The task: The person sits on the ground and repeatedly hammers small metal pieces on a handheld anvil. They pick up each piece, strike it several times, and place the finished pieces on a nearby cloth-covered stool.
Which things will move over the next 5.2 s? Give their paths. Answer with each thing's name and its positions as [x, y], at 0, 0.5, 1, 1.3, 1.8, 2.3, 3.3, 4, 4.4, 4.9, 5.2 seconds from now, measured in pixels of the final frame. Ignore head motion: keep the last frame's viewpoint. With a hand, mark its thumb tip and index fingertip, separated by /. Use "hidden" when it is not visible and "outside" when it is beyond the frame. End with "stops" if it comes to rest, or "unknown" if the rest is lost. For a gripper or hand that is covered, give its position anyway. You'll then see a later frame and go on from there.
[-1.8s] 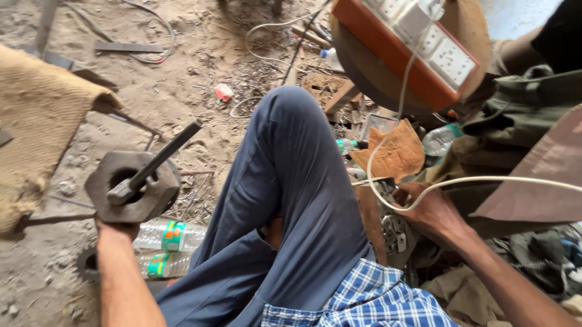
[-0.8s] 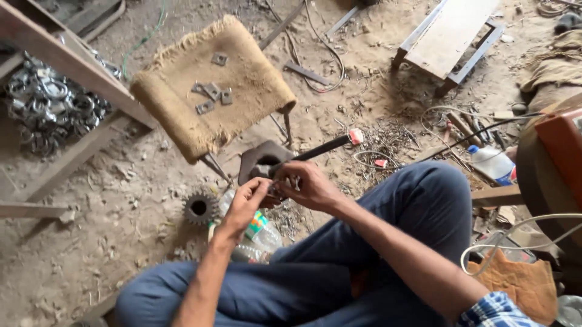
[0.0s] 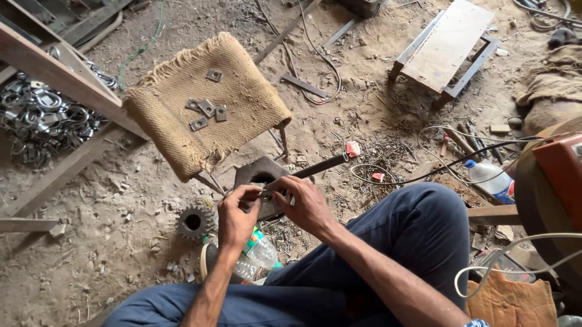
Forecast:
ball-peen hammer: [311, 170] [311, 170] [311, 170] [311, 170] [311, 170] [311, 170] [301, 180] [284, 186] [254, 185] [257, 194] [261, 180]
small metal plate with hole: [266, 193] [266, 193] [263, 198] [263, 198] [266, 193] [256, 191] [239, 189] [240, 183] [237, 187] [235, 184] [242, 183]
left hand: [260, 200]/[262, 188] [263, 199]/[264, 191] [258, 200]/[259, 189] [257, 200]/[258, 189] [264, 198]/[261, 187] [256, 198]/[257, 191] [247, 197]/[236, 179] [249, 189]/[235, 174] [221, 189]/[230, 195] [220, 178]/[228, 179] [222, 178]/[233, 186]
right hand: [273, 195]/[271, 189] [275, 189]/[275, 185] [269, 203]/[270, 190] [270, 198]/[271, 192] [273, 200]/[272, 196] [268, 219]/[256, 184] [292, 196]/[284, 172] [289, 192]/[283, 175] [268, 198]/[249, 179] [270, 202]/[251, 186] [273, 193]/[257, 175]

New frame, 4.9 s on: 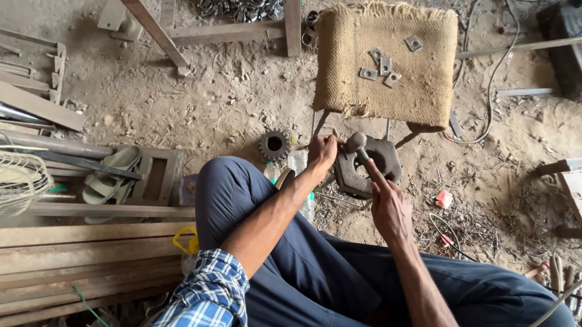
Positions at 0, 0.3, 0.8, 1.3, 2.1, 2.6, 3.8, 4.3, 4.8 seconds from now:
ball-peen hammer: [371, 169] [386, 161] [380, 167] [395, 163] [390, 161] [389, 161] [385, 160] [388, 161] [390, 161]
small metal plate with hole: [343, 145] [351, 150] [352, 150] [355, 148] [346, 142] [351, 148] [345, 146] [349, 147] [351, 147]
left hand: [338, 132]/[339, 137] [341, 134]/[341, 147] [350, 138]/[341, 135] [363, 153]/[357, 137] [352, 150]/[348, 145] [356, 158]/[353, 132] [348, 155]/[346, 139] [354, 155]/[350, 139] [354, 155]/[351, 139]
right hand: [374, 183]/[373, 159] [385, 178]/[389, 155] [382, 182]/[383, 157] [392, 182]/[399, 153] [389, 179]/[396, 153] stops

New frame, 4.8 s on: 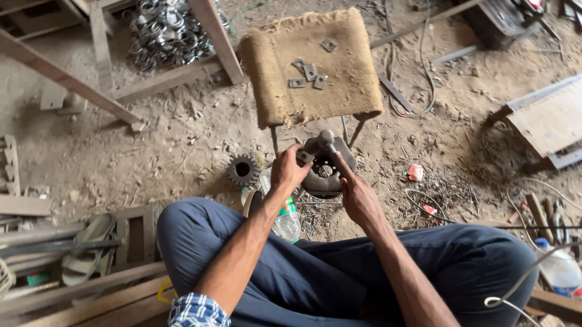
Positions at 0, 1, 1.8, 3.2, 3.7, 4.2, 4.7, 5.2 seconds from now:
ball-peen hammer: [339, 161] [340, 163] [320, 171] [341, 167] stops
left hand: [310, 163]/[303, 149] [314, 164]/[298, 138] [291, 154]/[289, 143] [301, 165]/[297, 160] [300, 160]/[296, 156] [299, 161]/[296, 155] [311, 164]/[302, 154] [319, 162]/[303, 144]
right hand: [342, 180]/[339, 152] [341, 182]/[339, 155] [326, 185]/[316, 161] [342, 182]/[342, 157] [341, 183]/[341, 159] [341, 183]/[340, 159] [343, 190]/[347, 164] [341, 183]/[345, 157]

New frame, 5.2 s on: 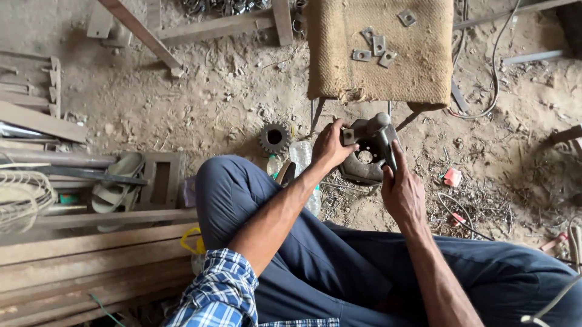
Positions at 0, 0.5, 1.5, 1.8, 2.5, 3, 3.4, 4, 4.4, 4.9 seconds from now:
ball-peen hammer: [391, 150] [366, 154] [370, 154] [363, 155] [384, 151] stops
small metal plate with hole: [348, 137] [344, 137] [345, 136] [339, 132] [350, 117] [341, 122] [336, 126] [334, 128] [335, 136] [338, 132]
left hand: [361, 143]/[349, 120] [334, 115]/[320, 121] [333, 126]/[337, 124] [333, 129]/[340, 128] [346, 119]/[351, 105] [339, 126]/[347, 114] [338, 128]/[343, 119] [342, 133]/[339, 125] [345, 136]/[337, 126] [348, 136]/[341, 128]
right hand: [386, 169]/[397, 143] [370, 171]/[366, 142] [368, 171]/[370, 141] [364, 172]/[365, 141] [381, 168]/[389, 139] stops

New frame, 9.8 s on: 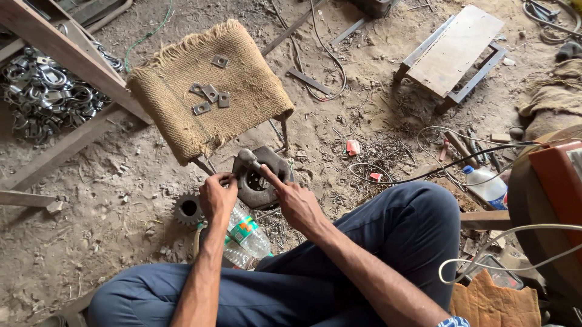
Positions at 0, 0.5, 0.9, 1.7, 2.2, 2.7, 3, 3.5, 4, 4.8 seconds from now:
ball-peen hammer: [266, 174] [266, 173] [266, 173] [267, 174] [269, 173] [261, 173] [250, 171] [250, 182] [268, 163] [265, 166]
small metal plate with hole: [226, 180] [226, 180] [226, 180] [225, 181] hidden hidden hidden hidden [241, 172] [232, 172]
left hand: [233, 177]/[232, 177] [232, 177]/[232, 178] [232, 178]/[232, 177] [232, 178]/[231, 178] [230, 170]/[228, 173] [213, 156]/[230, 177] [198, 161]/[222, 181] [210, 160]/[223, 172] [250, 169]/[228, 155] [232, 164]/[222, 163]
right hand: [276, 190]/[265, 166] [276, 191]/[266, 165] [276, 190]/[266, 165] [276, 191]/[266, 165] [282, 189]/[266, 166] [271, 187]/[253, 164] [261, 185]/[246, 165] [263, 194]/[243, 176] [278, 183]/[265, 157] [275, 185]/[261, 159]

